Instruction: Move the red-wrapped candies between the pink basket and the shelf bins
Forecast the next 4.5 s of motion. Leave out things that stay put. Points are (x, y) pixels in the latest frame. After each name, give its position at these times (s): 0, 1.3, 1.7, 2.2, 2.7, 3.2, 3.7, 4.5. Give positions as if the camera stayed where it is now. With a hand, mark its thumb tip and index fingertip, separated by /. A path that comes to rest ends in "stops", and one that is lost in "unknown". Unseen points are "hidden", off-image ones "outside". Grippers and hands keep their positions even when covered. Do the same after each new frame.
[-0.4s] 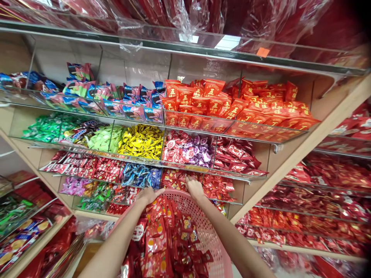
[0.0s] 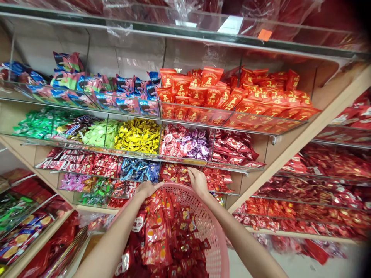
pink plastic basket: (169, 236) (168, 241) (167, 243) (168, 240) (169, 235) (168, 236) (168, 239) (169, 235)
right hand: (189, 171)/(186, 170) (196, 171)/(196, 172) (194, 205)/(197, 210) (192, 189)/(190, 189) (186, 181)/(180, 172) (184, 178)/(183, 171) (189, 218)/(185, 208) (190, 177)/(187, 173)

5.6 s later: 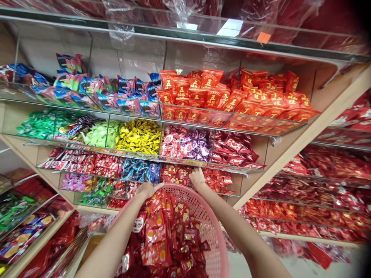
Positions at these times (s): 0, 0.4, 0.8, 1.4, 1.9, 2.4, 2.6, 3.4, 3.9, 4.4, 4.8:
right hand: (190, 177)/(187, 179) (193, 176)/(191, 177) (197, 188)/(195, 190) (199, 218)/(195, 215) (188, 180)/(189, 180) unknown

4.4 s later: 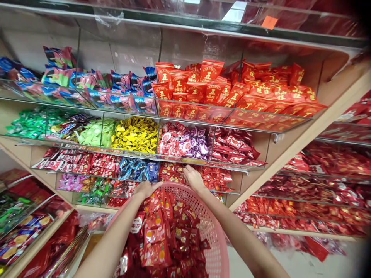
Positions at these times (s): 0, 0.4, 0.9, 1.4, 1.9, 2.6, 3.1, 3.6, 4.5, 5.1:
red-wrapped candy: hidden (185, 201) (176, 175) (177, 174) hidden hidden hidden hidden hidden hidden
red-wrapped candy: hidden hidden hidden hidden hidden (185, 205) (179, 176) hidden hidden hidden
right hand: (185, 173)/(184, 174) (185, 200)/(187, 204) (176, 174)/(179, 177) (176, 169)/(176, 171) (187, 195)/(191, 198) (185, 201)/(193, 210) (177, 168)/(179, 170) (185, 172)/(188, 175) (189, 207)/(188, 207) (185, 221)/(185, 223)

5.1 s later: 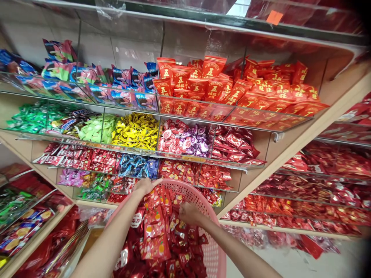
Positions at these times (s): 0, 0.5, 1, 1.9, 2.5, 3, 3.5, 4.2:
red-wrapped candy: hidden (180, 212) (176, 185) (184, 176) hidden hidden hidden hidden
right hand: (183, 216)/(183, 219) (183, 215)/(179, 217) (177, 187)/(177, 191) (181, 172)/(183, 175) (186, 189)/(186, 191) (186, 190)/(187, 194) (177, 173)/(178, 174) (183, 169)/(182, 168)

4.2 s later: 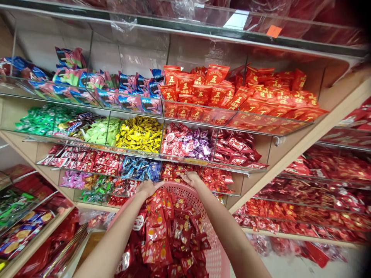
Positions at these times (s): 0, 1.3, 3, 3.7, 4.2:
right hand: (185, 172)/(184, 171) (186, 189)/(188, 192) (185, 211)/(191, 216) (177, 174)/(180, 179) unknown

